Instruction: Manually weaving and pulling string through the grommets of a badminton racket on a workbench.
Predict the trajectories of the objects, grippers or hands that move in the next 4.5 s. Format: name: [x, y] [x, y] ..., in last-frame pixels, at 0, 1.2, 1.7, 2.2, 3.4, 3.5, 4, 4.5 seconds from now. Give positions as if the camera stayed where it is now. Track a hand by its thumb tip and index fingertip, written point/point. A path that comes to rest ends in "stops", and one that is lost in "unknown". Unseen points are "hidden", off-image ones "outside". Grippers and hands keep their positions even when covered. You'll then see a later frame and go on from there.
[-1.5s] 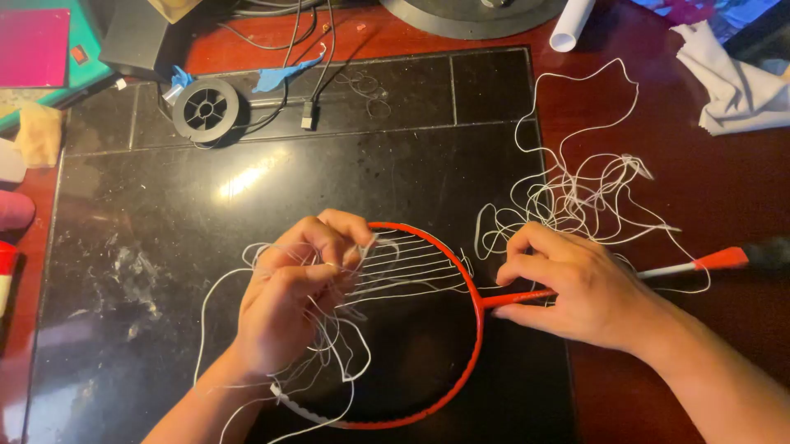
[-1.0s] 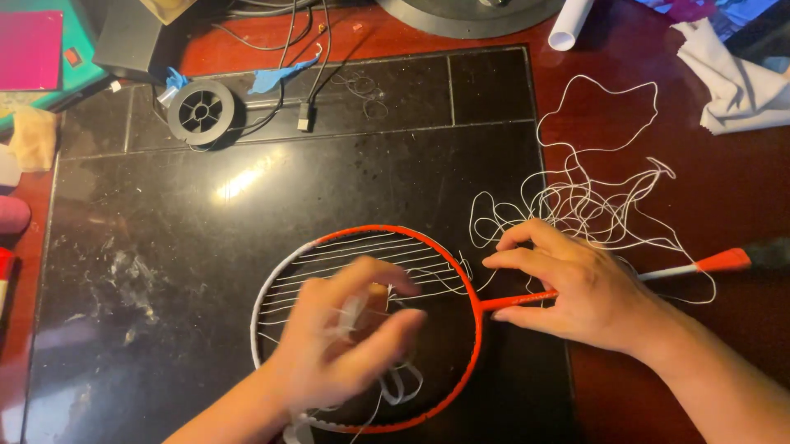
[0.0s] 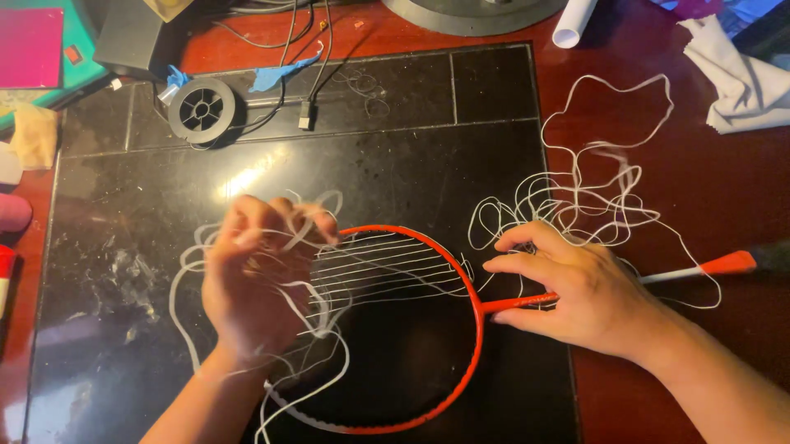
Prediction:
tangled white racket string: [290, 271] [361, 310] [110, 336] [422, 315] [302, 333] [404, 347] [397, 328] [213, 294]
left hand: [266, 222]/[277, 235] [374, 283]/[371, 290] [192, 271]/[177, 254] [462, 338]/[441, 318] [330, 301]/[292, 278] [447, 335]/[421, 310] [430, 290]/[436, 286] [49, 256]/[134, 278]

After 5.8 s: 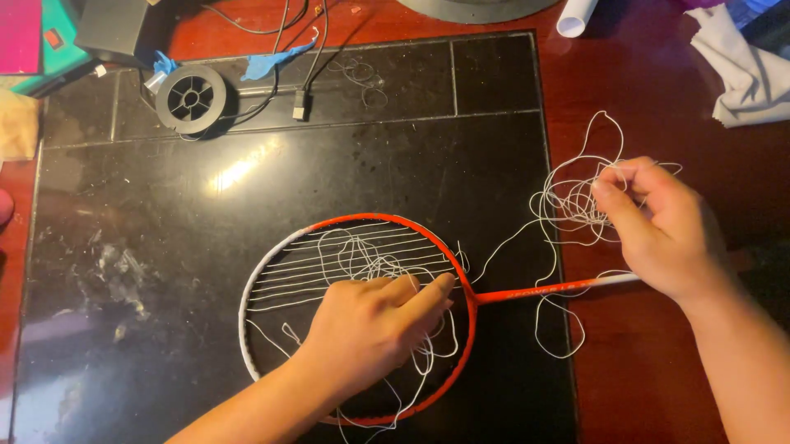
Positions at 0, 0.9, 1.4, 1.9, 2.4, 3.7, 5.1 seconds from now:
red and white badminton racket: [473, 300] [475, 290] [472, 291] [475, 294] [476, 310] [474, 318] [471, 320]
tangled white racket string: [413, 290] [481, 254] [496, 256] [522, 246] [528, 257] [492, 271] [480, 297]
left hand: [440, 312]/[446, 281] [310, 235]/[303, 259] [444, 306]/[441, 287] [437, 315]/[425, 300] [426, 352]/[407, 331] [417, 370]/[409, 348] [417, 342]/[429, 323]
right hand: [601, 189]/[599, 186] [576, 227]/[569, 205] [518, 258]/[519, 246] [649, 162]/[641, 174] [770, 136]/[750, 136] [645, 155]/[634, 161] [493, 295]/[489, 275]

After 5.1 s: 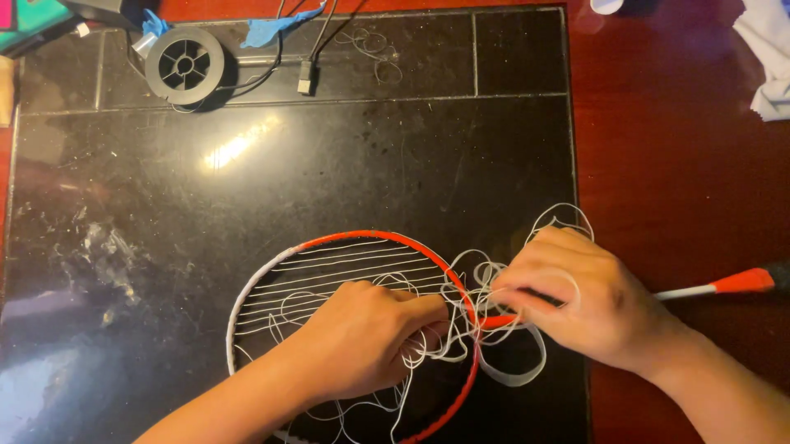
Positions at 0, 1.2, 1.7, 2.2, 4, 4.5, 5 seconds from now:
tangled white racket string: [488, 302] [510, 280] [494, 290] [524, 281] [543, 268] [517, 269] [542, 253]
left hand: [416, 346]/[430, 327] [419, 350]/[422, 339] [434, 339]/[437, 320] [424, 353]/[421, 340] unknown
right hand: [501, 300]/[498, 280] [672, 151]/[696, 149] [502, 326]/[498, 263] [572, 232]/[562, 228] [611, 191]/[628, 180] [530, 336]/[541, 269] [582, 257]/[566, 263]

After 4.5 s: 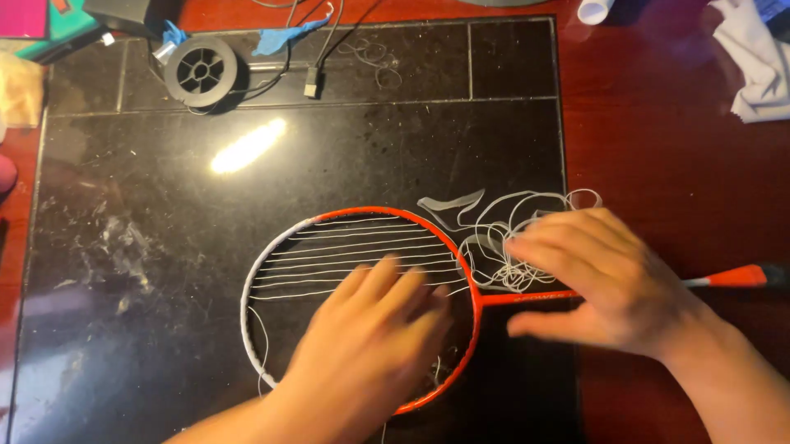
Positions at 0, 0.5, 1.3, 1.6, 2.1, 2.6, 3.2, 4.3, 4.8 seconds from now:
red and white badminton racket: [478, 300] [477, 289] [485, 285] [485, 285] [480, 283] stops
tangled white racket string: [509, 253] [532, 240] [529, 220] [542, 219] [520, 244] [522, 243] [523, 240] [533, 258] [523, 246]
left hand: [429, 339]/[438, 299] [501, 278]/[504, 245] [373, 234]/[359, 219] [390, 185]/[357, 174] [517, 287]/[513, 259] [512, 273]/[500, 257] [500, 279]/[498, 259] [509, 283]/[503, 264] [505, 279]/[503, 257]
right hand: [522, 314]/[529, 251] [567, 244]/[553, 250] [570, 219]/[560, 223] [581, 213]/[570, 224] [553, 242]/[542, 264] [557, 247]/[551, 248] [531, 274]/[528, 251] [603, 236]/[600, 226] [646, 226]/[630, 227]

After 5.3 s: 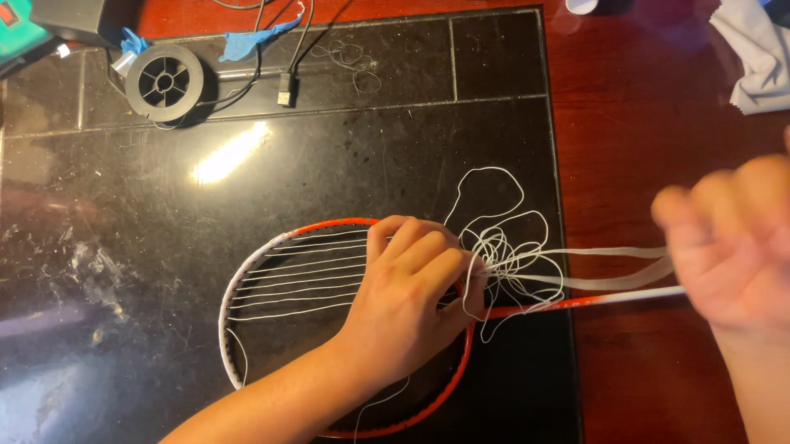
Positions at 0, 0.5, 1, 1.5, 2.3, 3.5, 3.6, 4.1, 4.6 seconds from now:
tangled white racket string: [504, 257] [503, 252] [512, 261] [514, 256] [506, 258] [503, 278] [501, 280] [494, 320] [528, 301]
left hand: [479, 282]/[472, 272] [492, 294]/[493, 268] [490, 295]/[497, 280] [474, 303]/[475, 288] [434, 328]/[419, 321] [427, 362]/[426, 318] [436, 379]/[443, 311] [457, 338]/[462, 308] [445, 333]/[453, 308]
right hand: [771, 200]/[753, 222] [516, 281]/[514, 266] [524, 296]/[543, 283] [528, 275]/[529, 255] [543, 258]/[535, 248] [586, 236]/[574, 235] [601, 225]/[571, 230] [493, 308]/[498, 264] [571, 230]/[571, 238]

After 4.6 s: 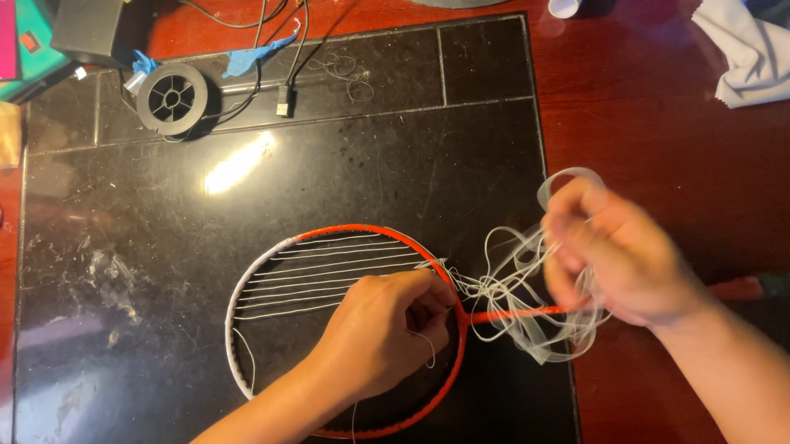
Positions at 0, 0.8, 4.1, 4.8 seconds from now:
tangled white racket string: [518, 296] [513, 280] [483, 284] [488, 277]
left hand: [439, 329]/[447, 305] [419, 348]/[439, 315] [416, 334]/[408, 320] [416, 336]/[408, 320]
right hand: [559, 226]/[560, 234] [776, 105]/[765, 141] [634, 272]/[643, 234] [579, 261]/[568, 247]

